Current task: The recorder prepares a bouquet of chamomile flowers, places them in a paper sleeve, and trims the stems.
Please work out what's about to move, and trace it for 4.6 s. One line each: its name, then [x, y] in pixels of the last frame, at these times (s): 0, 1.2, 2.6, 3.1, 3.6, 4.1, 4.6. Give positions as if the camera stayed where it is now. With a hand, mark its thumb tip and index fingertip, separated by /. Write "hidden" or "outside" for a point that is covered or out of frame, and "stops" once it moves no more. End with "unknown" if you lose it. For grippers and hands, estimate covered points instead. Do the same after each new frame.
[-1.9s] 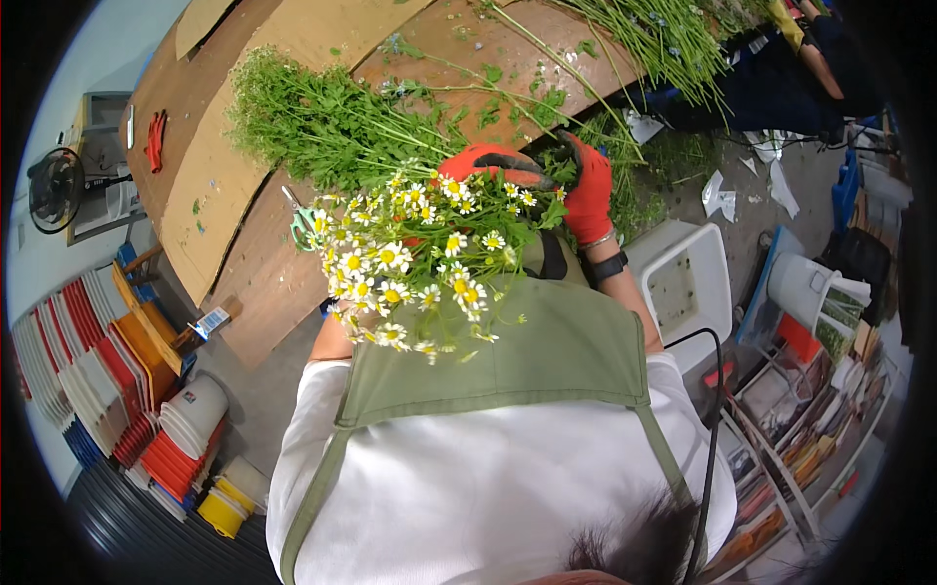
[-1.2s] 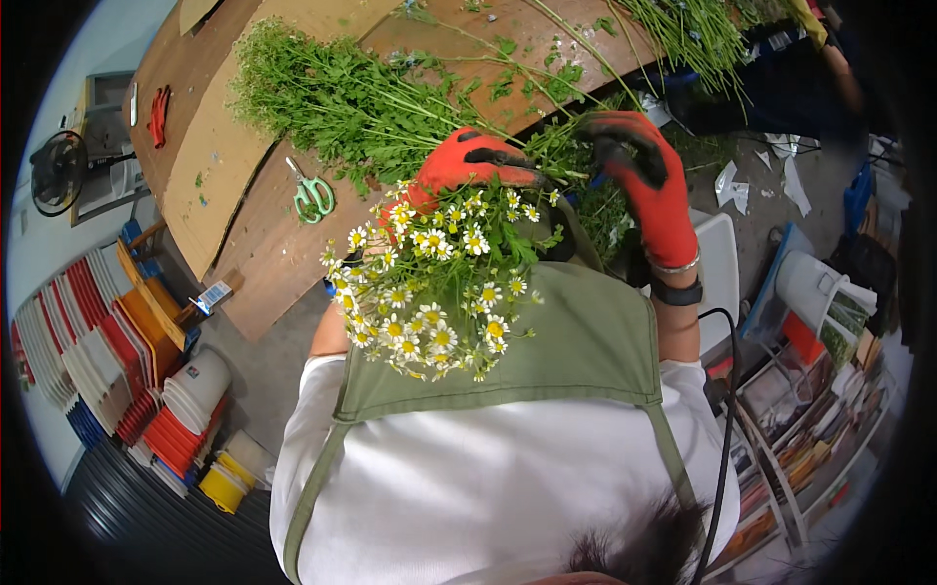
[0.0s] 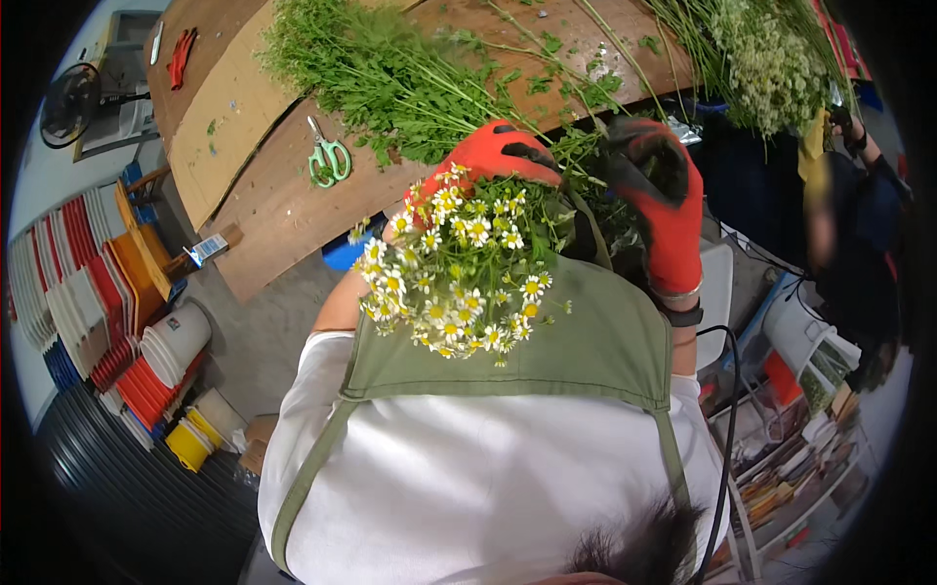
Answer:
bunch of chamomile flowers: [466, 256] [462, 250] hidden [447, 282] [459, 264] [447, 282] [441, 283]
left hand: [511, 210]/[554, 178] [515, 191]/[544, 172] unknown
right hand: [623, 183]/[622, 155] [567, 193]/[548, 140] [514, 252]/[492, 205] [491, 260]/[472, 217] [547, 232]/[538, 202] [498, 248]/[472, 213] [481, 281]/[468, 227]

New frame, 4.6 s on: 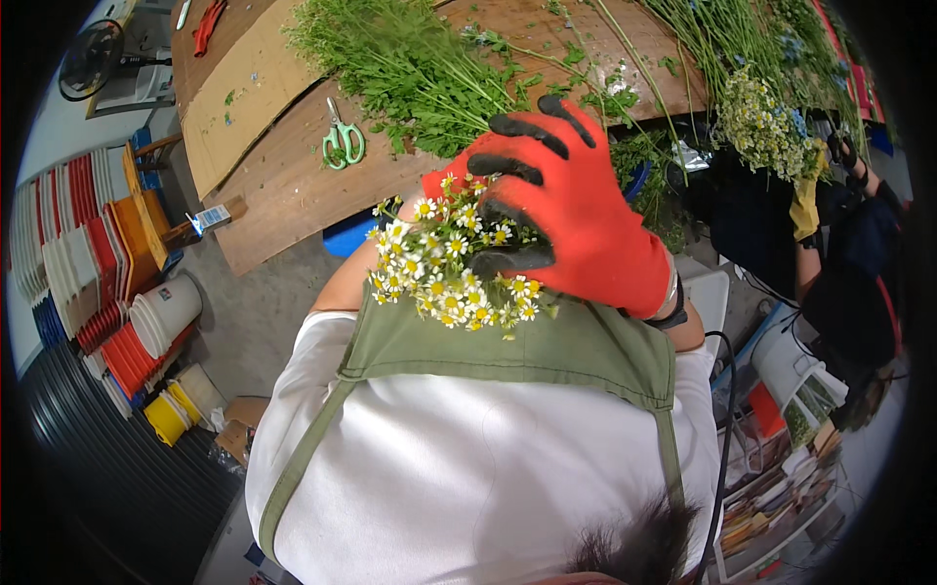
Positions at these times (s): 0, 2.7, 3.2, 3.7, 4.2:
bunch of chamomile flowers: [457, 256] [631, 121] [586, 105] [554, 113] [518, 97]
left hand: [501, 191]/[556, 176] [581, 128]/[594, 92] [537, 133]/[539, 87] [517, 155]/[535, 131] [511, 141]/[531, 130]
right hand: [500, 254]/[494, 196] [618, 162]/[626, 127] [613, 137]/[610, 108] [608, 136]/[615, 109] [595, 130]/[601, 103]

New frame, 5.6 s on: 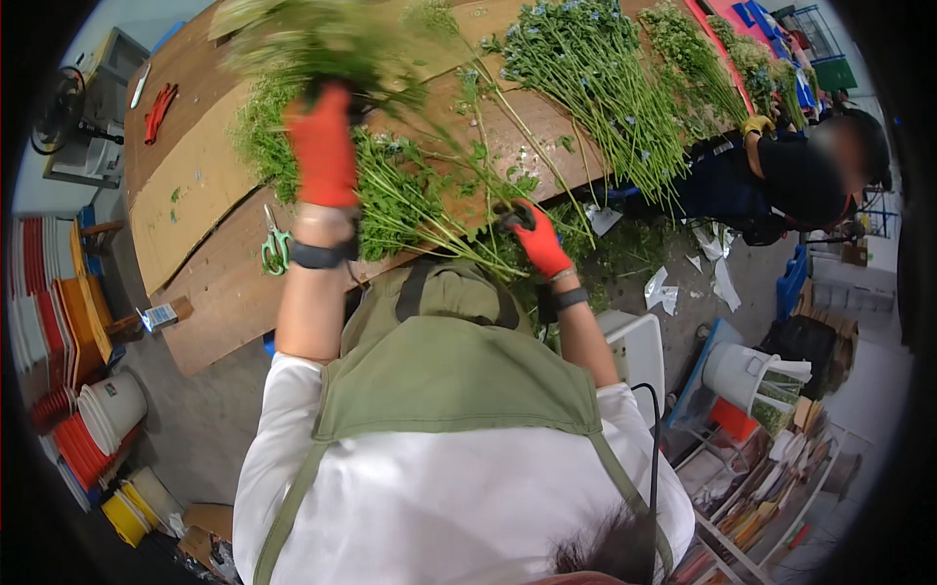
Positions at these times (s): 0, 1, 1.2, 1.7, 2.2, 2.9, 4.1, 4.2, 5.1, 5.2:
bunch of chamomile flowers: hidden hidden hidden hidden hidden hidden [376, 118] [369, 114] [456, 69] [450, 69]
single blue flower stem: [482, 132] [477, 109] [478, 113] [503, 110] [503, 110] [639, 46] hidden hidden hidden hidden
left hand: [332, 92]/[328, 83] [385, 180]/[380, 173] [442, 111]/[437, 89] [523, 114]/[532, 93] [494, 118]/[497, 92] [435, 218]/[437, 184] [387, 217]/[386, 191] [391, 206]/[384, 183] [307, 52]/[339, 58] [314, 49]/[350, 56]
right hand: [511, 225]/[513, 199] [484, 148]/[473, 117] [487, 135]/[486, 116] [555, 166]/[566, 153] [519, 149]/[534, 135] [658, 77]/[670, 63] [467, 180]/[474, 160] [466, 182]/[475, 164] [556, 225]/[551, 214] [552, 230]/[546, 218]

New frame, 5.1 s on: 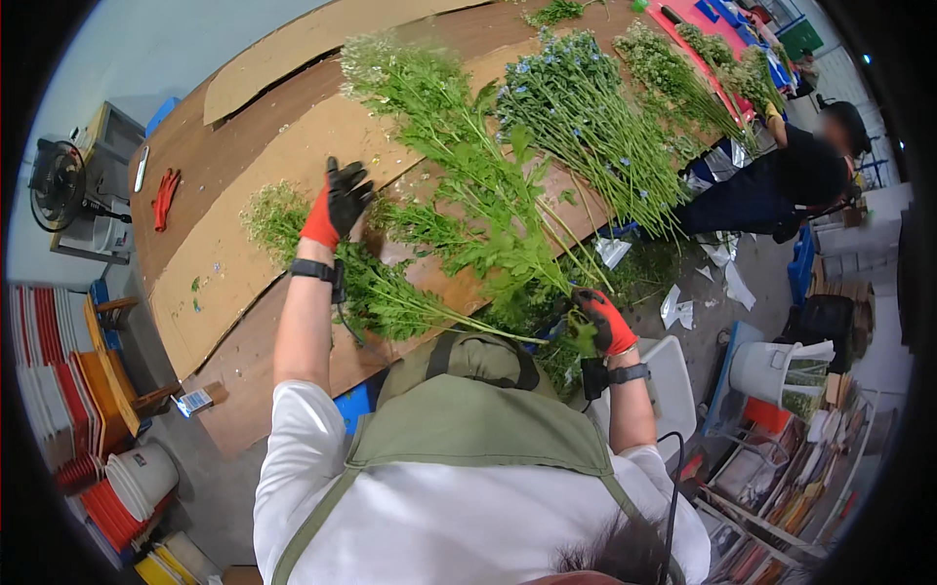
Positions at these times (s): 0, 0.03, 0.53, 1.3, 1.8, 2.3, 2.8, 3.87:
bunch of chamomile flowers: [471, 168] [465, 168] [434, 219] [433, 250] [422, 191] [415, 184] [448, 223] [487, 220]
left hand: [326, 163]/[357, 162] [332, 160]/[367, 161] [402, 176]/[410, 138] [413, 198]/[423, 174] [360, 138]/[364, 114] [375, 128]/[387, 114] [441, 192]/[455, 178] [483, 235]/[483, 217]
right hand: [578, 308]/[572, 296] [575, 312]/[568, 300] [541, 323]/[539, 282] [488, 286]/[497, 239] [532, 314]/[542, 293] [567, 330]/[576, 292] [522, 310]/[512, 275] [543, 309]/[533, 271]

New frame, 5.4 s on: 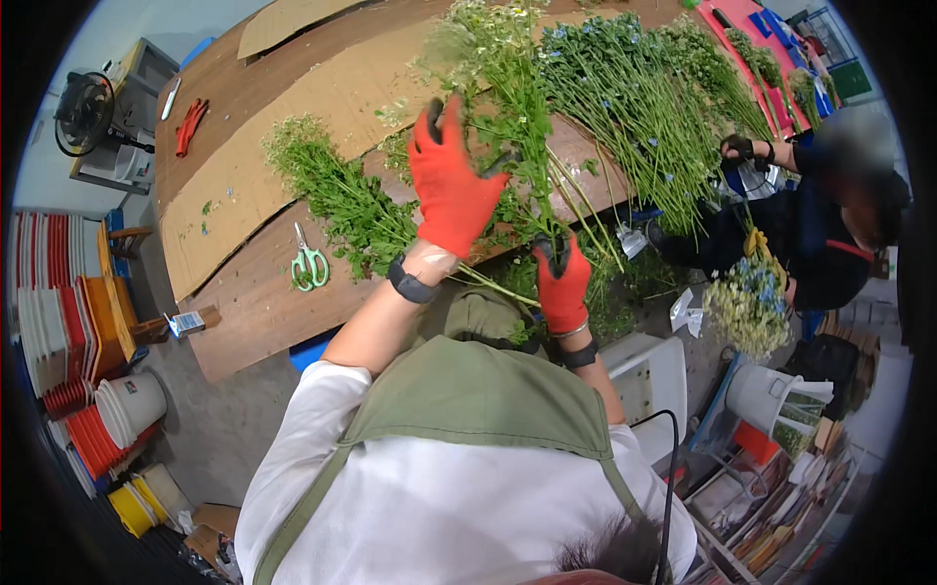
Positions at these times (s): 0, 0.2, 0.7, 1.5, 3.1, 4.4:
bunch of chamomile flowers: [515, 110] [509, 104] [510, 112] [488, 123] [420, 134] [349, 144]
left hand: [504, 161]/[477, 119] [495, 167]/[493, 107] [522, 180]/[523, 160] [508, 187]/[507, 154] [395, 80]/[431, 80] [267, 47]/[288, 30]
right hand: [536, 249]/[557, 226] [538, 251]/[557, 231] [549, 251]/[544, 222] [537, 178]/[536, 154] [540, 259]/[542, 227] [592, 295]/[603, 293]

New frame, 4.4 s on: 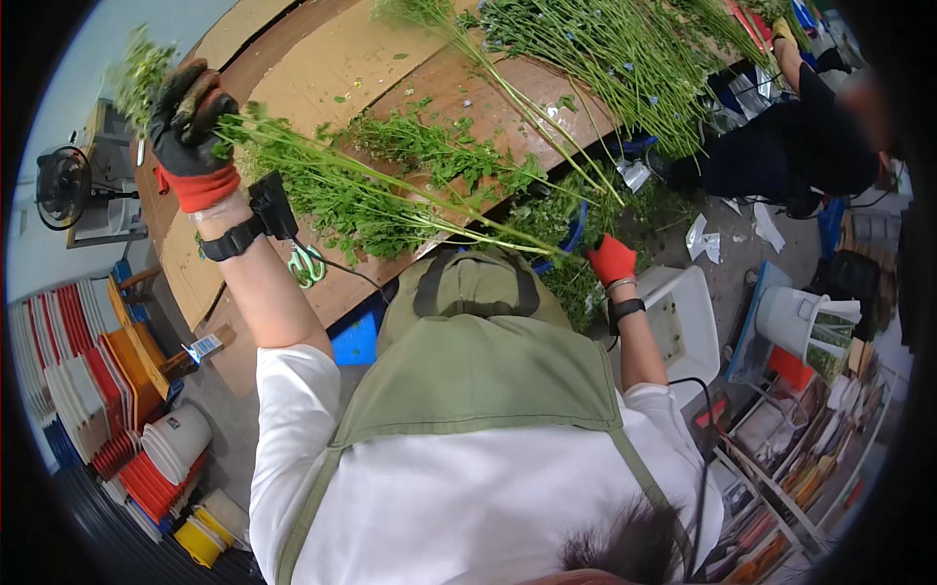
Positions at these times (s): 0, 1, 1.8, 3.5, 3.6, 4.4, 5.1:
bunch of chamomile flowers: [286, 146] [398, 142] [507, 245] [512, 287] [512, 288] [496, 320] [493, 321]
left hand: [182, 89]/[199, 64] [375, 108]/[408, 108] [497, 255]/[512, 217] [491, 269]/[505, 240] [491, 268]/[505, 240] [487, 282]/[512, 259] [480, 282]/[505, 256]
right hand: [589, 241]/[602, 237] [526, 225]/[538, 165] [519, 239]/[508, 219] [520, 270]/[505, 242] [512, 275]/[499, 249] [555, 229]/[538, 207] [527, 275]/[510, 248]

